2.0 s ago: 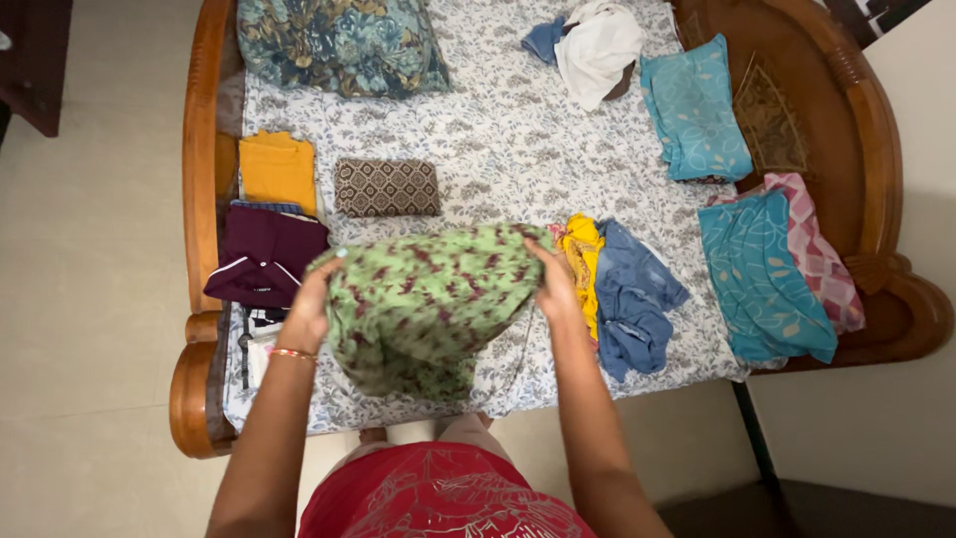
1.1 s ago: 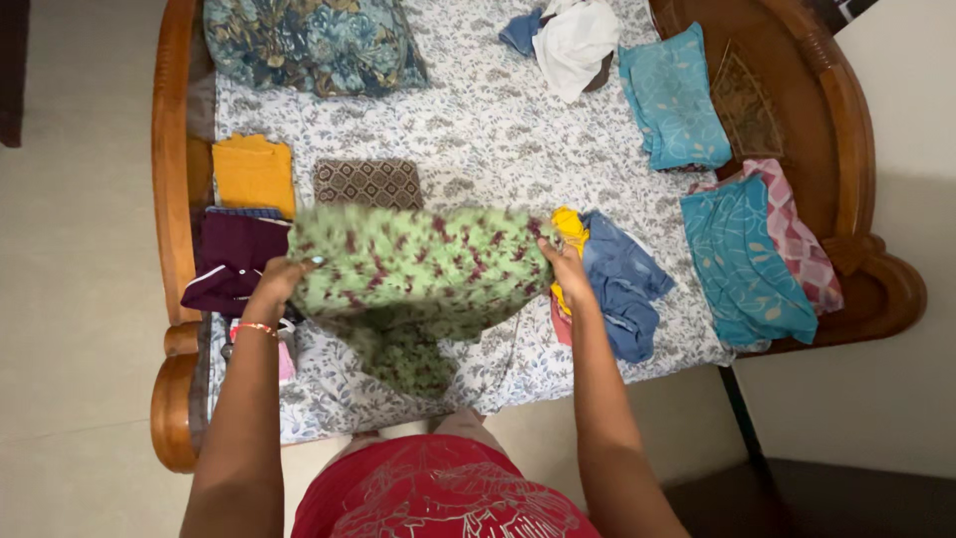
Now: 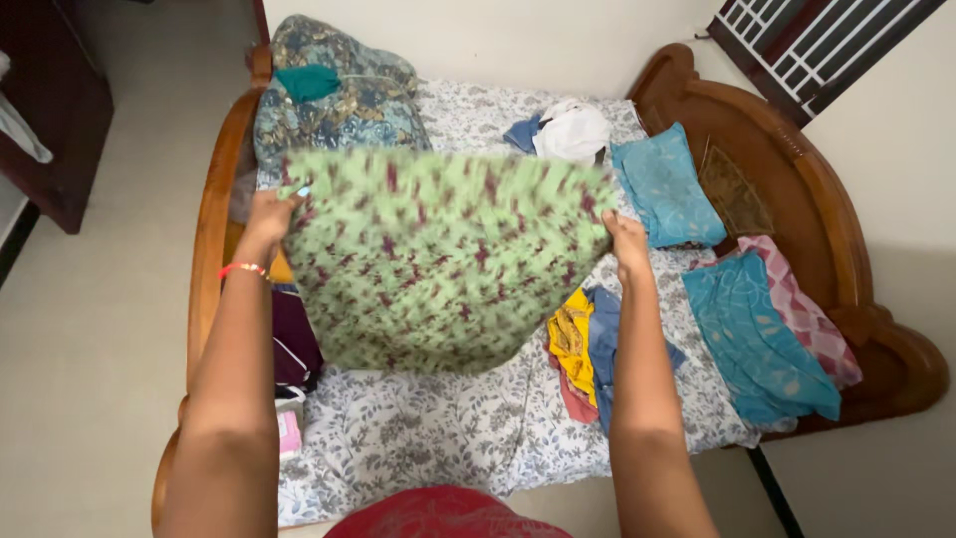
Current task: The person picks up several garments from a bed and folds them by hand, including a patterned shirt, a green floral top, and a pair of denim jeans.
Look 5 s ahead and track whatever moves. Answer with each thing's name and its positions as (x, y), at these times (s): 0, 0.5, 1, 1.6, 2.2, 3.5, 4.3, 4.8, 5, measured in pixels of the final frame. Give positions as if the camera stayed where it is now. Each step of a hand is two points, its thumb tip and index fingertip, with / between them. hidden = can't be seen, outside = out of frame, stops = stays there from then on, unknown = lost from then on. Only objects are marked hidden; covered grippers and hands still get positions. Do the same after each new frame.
green floral top: (441, 251) (454, 262) (412, 329) (418, 314) (407, 337) (398, 244) (428, 354) (427, 312) (415, 232)
left hand: (305, 193)/(308, 192) (273, 152)/(282, 176) (277, 222)/(287, 234) (239, 206)/(252, 214) (265, 295)/(256, 305) (206, 160)/(214, 163) (243, 317)/(266, 315) (276, 233)/(274, 228) (244, 188)/(251, 181)
right hand: (604, 212)/(597, 221) (645, 199)/(630, 207) (561, 292)/(552, 287) (589, 260)/(579, 269) (569, 284)/(566, 297) (594, 160)/(592, 143) (598, 327)/(587, 298) (584, 211)/(575, 205) (597, 172)/(592, 165)

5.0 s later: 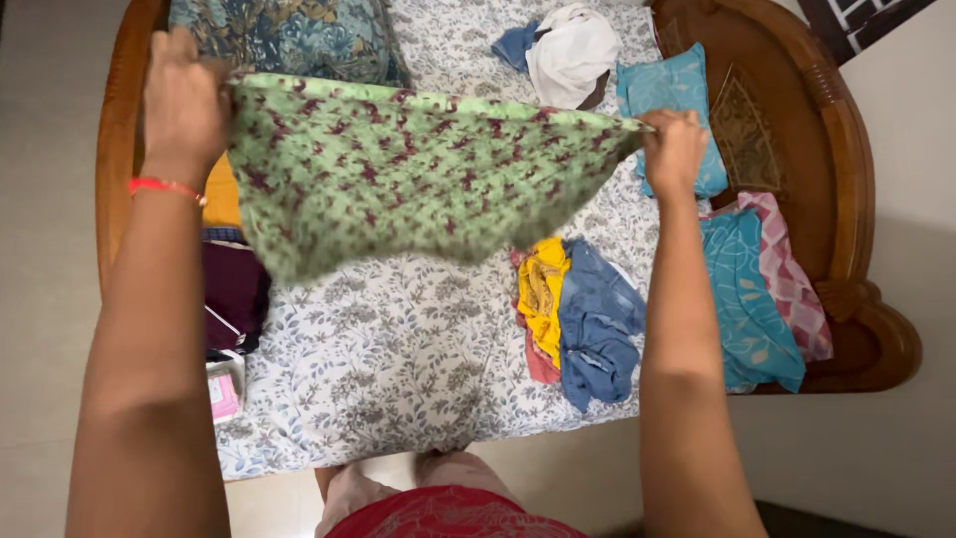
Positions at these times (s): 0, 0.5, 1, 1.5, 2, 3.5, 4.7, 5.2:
green floral top: (418, 172) (408, 307) (390, 371) (373, 382) (382, 394) (367, 368) stops
left hand: (216, 97)/(224, 89) (267, 417)/(273, 397) (276, 534)/(273, 515) (503, 500)/(490, 460) (498, 490)/(497, 478) (355, 519)/(357, 511) (351, 501)/(330, 499) (362, 513)/(345, 500)
right hand: (644, 137)/(641, 127) (563, 366)/(554, 353) (539, 472)/(529, 458) (499, 456)/(507, 440) (507, 402)/(521, 388) (334, 292)/(345, 270) (307, 310)/(312, 278) (331, 291)/(343, 263)

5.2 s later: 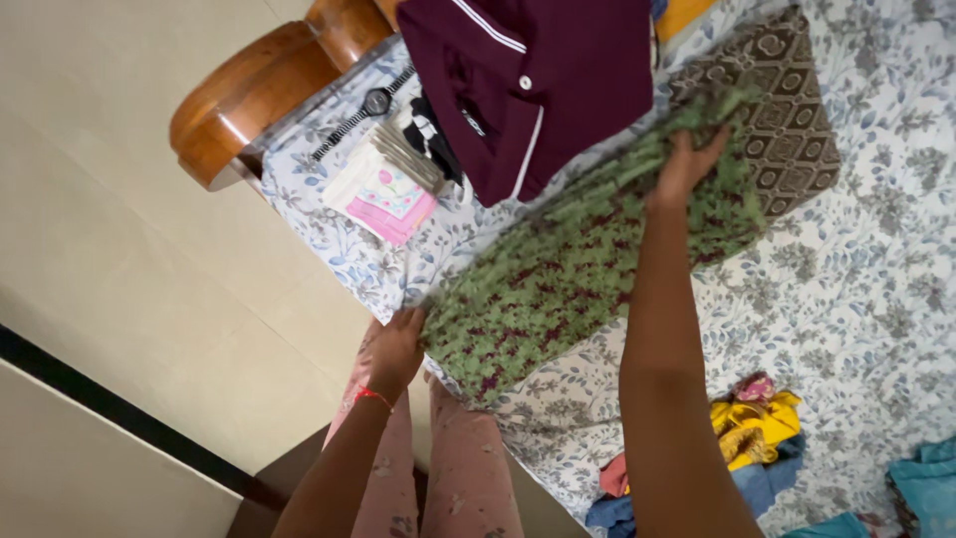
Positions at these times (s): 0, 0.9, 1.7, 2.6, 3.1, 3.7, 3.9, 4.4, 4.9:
green floral top: (590, 247) (583, 268) (552, 278) (547, 269) (547, 269) (547, 269) (547, 269) (535, 264) (558, 284)
left hand: (417, 340)/(421, 312) (441, 357)/(425, 334) (406, 240)/(402, 223) (465, 223)/(502, 204) (442, 213)/(457, 186) (451, 245)/(477, 215) (443, 239)/(463, 201) (450, 239)/(455, 199) (448, 254)/(459, 229)
right hand: (677, 132)/(730, 123) (697, 206)/(772, 169) (701, 311)/(723, 298) (588, 308)/(602, 271) (630, 331)/(652, 314) (552, 268)/(579, 244) (588, 286)/(618, 268) (643, 341)/(659, 340) (647, 362)/(698, 360)

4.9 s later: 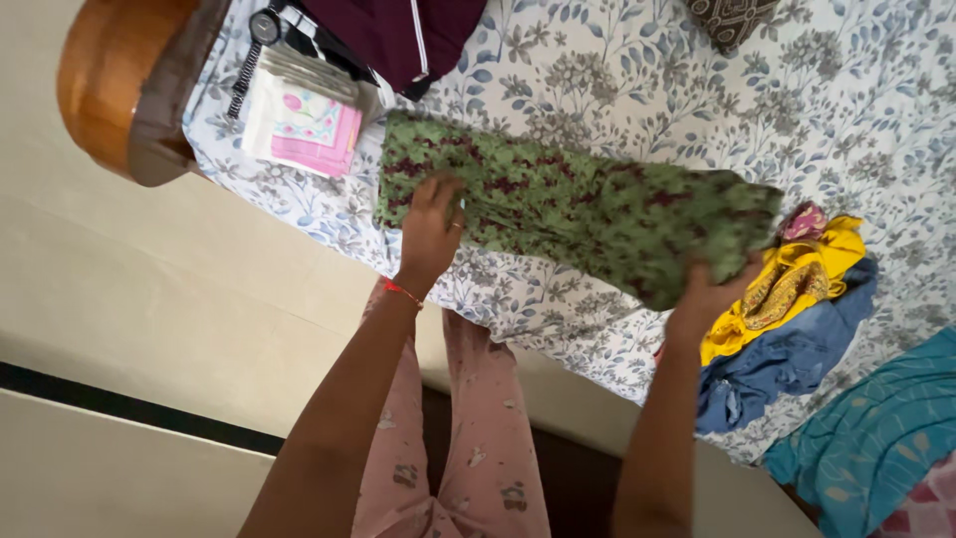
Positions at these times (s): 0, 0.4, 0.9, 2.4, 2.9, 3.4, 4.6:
green floral top: (580, 206) (494, 193) (474, 194) (553, 225) (718, 63) outside outside
left hand: (457, 210)/(460, 181) (406, 156)/(436, 162) (423, 170)/(417, 152) (458, 175)/(490, 170) (609, 50)/(615, 35) outside (668, 52)/(709, 1)
right hand: (698, 260)/(754, 242) (434, 243)/(484, 193) (525, 187)/(548, 148) (615, 274)/(621, 246) (799, 131)/(792, 115) (788, 19)/(817, 3) (703, 191)/(755, 172)

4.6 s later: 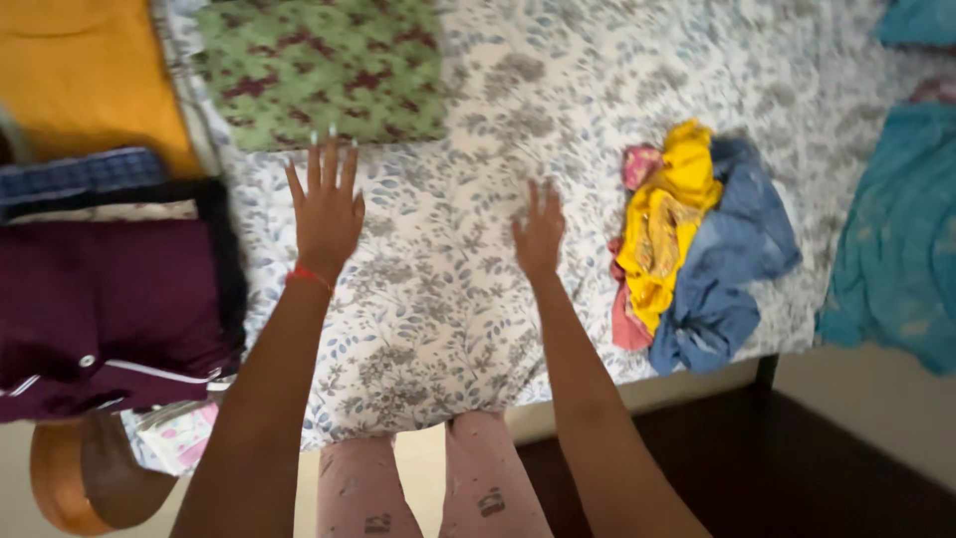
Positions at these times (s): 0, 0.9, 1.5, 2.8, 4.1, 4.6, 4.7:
blue denim jeans: (727, 262) (716, 230) (728, 258) (425, 317) (372, 441) (403, 506) (422, 519)
left hand: (361, 195)/(352, 147) (519, 334)/(520, 309) (561, 322)/(558, 306) (342, 348)/(320, 334) outside outside outside
right hand: (514, 221)/(535, 182) (651, 291)/(709, 262) (760, 358)/(773, 338) (434, 339)/(430, 320) (401, 394)/(389, 321) outside outside

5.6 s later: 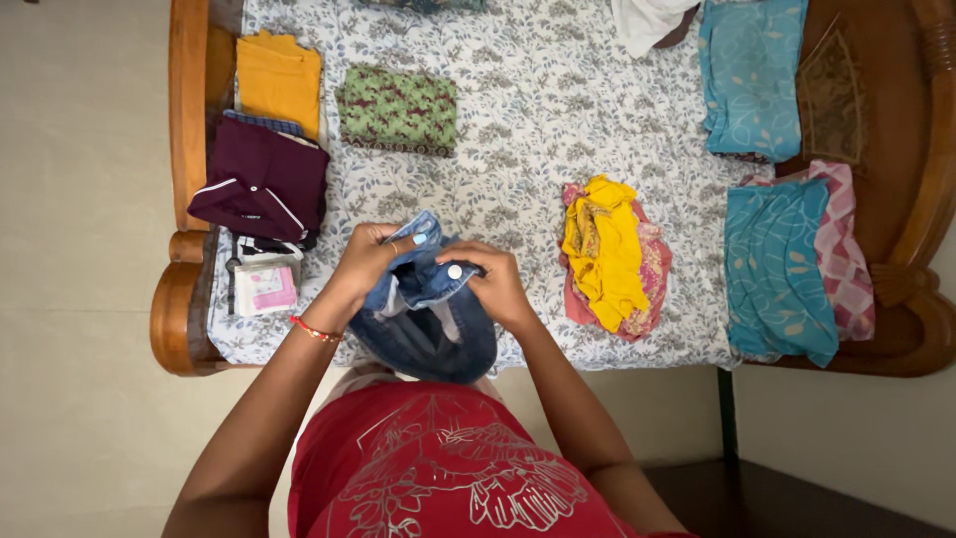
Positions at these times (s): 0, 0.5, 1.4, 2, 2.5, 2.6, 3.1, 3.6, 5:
left hand: (418, 242)/(424, 245) (421, 227)/(426, 234) (438, 245)/(440, 248) (433, 259)/(428, 262) (436, 262)/(434, 257) (437, 264)/(432, 259) (431, 267)/(427, 259) (420, 267)/(426, 260) (433, 232)/(440, 235)
right hand: (468, 277)/(443, 257) (465, 278)/(441, 263) (470, 277)/(452, 265) (470, 282)/(451, 266) (458, 274)/(460, 241) (458, 276)/(454, 243) (467, 277)/(456, 257) (450, 268)/(450, 248) (474, 261)/(472, 243)

